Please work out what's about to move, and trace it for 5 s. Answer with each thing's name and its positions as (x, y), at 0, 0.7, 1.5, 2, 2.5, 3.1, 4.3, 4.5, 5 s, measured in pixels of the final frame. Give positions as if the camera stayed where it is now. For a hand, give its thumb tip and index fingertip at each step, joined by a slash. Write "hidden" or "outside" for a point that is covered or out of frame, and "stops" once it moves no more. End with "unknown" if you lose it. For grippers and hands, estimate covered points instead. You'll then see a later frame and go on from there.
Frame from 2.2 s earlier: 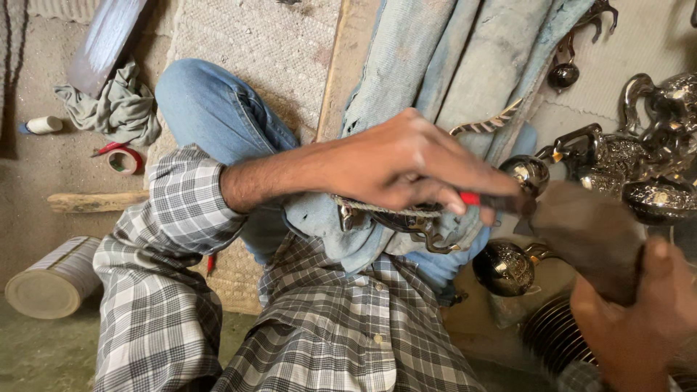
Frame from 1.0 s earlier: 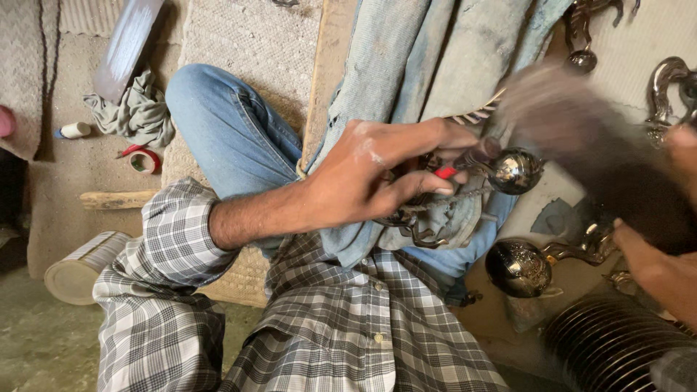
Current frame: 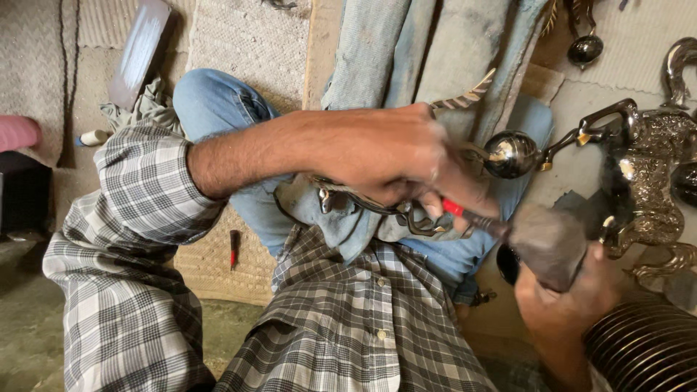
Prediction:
small chisel with red band: (469, 216) (482, 221) (487, 167) (486, 198) (485, 205) (438, 74) (465, 72) (463, 85) (469, 89)
dark wooden mallet stick: (550, 248) (550, 256) (606, 225) (609, 238) (576, 241) (588, 242) (644, 225) (668, 187) outside
left hand: (423, 182)/(488, 209) (444, 214)/(422, 192) (459, 183)/(506, 146) (431, 170)/(503, 181) (419, 188)/(431, 191) (443, 113)/(443, 40) (469, 112)/(473, 29) (462, 116)/(471, 46) (461, 119)/(479, 55)
right hand: (534, 262)/(594, 250) (519, 264)/(613, 273) (540, 254)/(636, 232) (541, 250)/(617, 231) (544, 248)/(610, 232) (499, 222)/(582, 220) (527, 237)/(589, 213) (568, 207)/(629, 184) (617, 203)/(631, 171)

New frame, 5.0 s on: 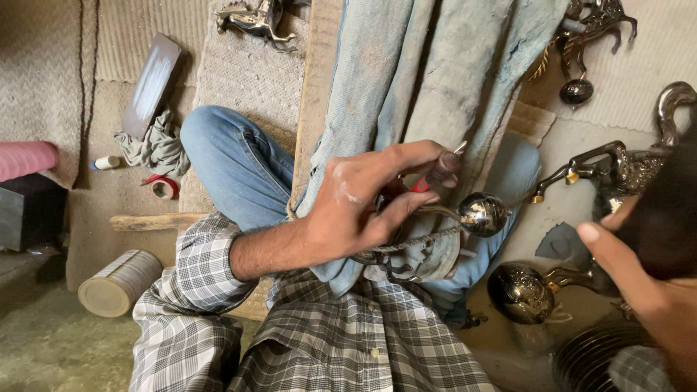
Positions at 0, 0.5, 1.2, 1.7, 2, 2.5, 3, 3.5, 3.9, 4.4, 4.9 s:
small chisel with red band: (432, 175) (458, 182) (487, 209) (482, 222) (476, 204) (430, 180) (411, 186) (398, 196) (402, 145) (412, 153) (442, 152)
dark wooden mallet stick: (667, 218) (660, 163) (617, 240) (622, 271) (578, 232) (683, 218) (637, 124) (558, 206) (596, 157) (603, 137) (608, 156)
left hand: (427, 196)/(439, 151) (446, 198)/(476, 158) (456, 223)/(516, 196) (437, 204)/(513, 215) (427, 193)/(479, 185) (415, 197)/(434, 158) (408, 202)/(409, 168) (411, 205)/(396, 184) (413, 175)/(402, 118) (418, 180)/(414, 128) (437, 188)/(455, 128)
right hand: (582, 257)/(595, 228) (599, 255)/(605, 236) (542, 271)/(613, 242) (541, 282)/(594, 270) (562, 275)/(604, 246) (603, 226)/(585, 196) (590, 126)/(562, 73) (659, 263)/(624, 201) (649, 215)/(654, 144) (636, 200)/(640, 126) (623, 210)/(637, 126)

